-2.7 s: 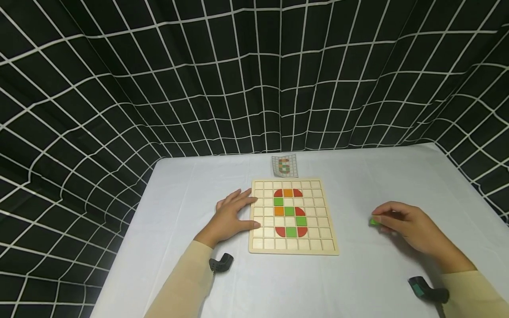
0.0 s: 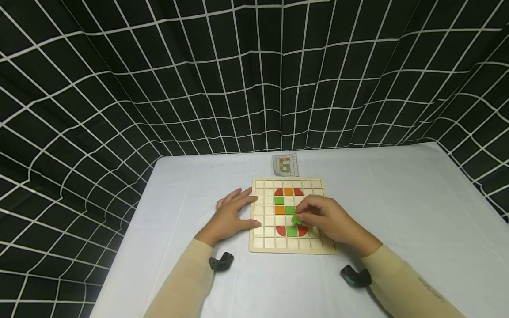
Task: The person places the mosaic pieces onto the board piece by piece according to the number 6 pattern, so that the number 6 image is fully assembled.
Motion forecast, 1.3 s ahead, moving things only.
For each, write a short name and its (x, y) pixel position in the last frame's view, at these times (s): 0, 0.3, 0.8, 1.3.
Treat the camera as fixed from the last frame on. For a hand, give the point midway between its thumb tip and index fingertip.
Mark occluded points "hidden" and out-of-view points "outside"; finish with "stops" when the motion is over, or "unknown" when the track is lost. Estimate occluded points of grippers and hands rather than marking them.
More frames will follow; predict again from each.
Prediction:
green square mosaic tile: (297, 220) (288, 217) (280, 217) (280, 221)
right hand: (302, 217) (294, 215) (285, 214) (284, 218)

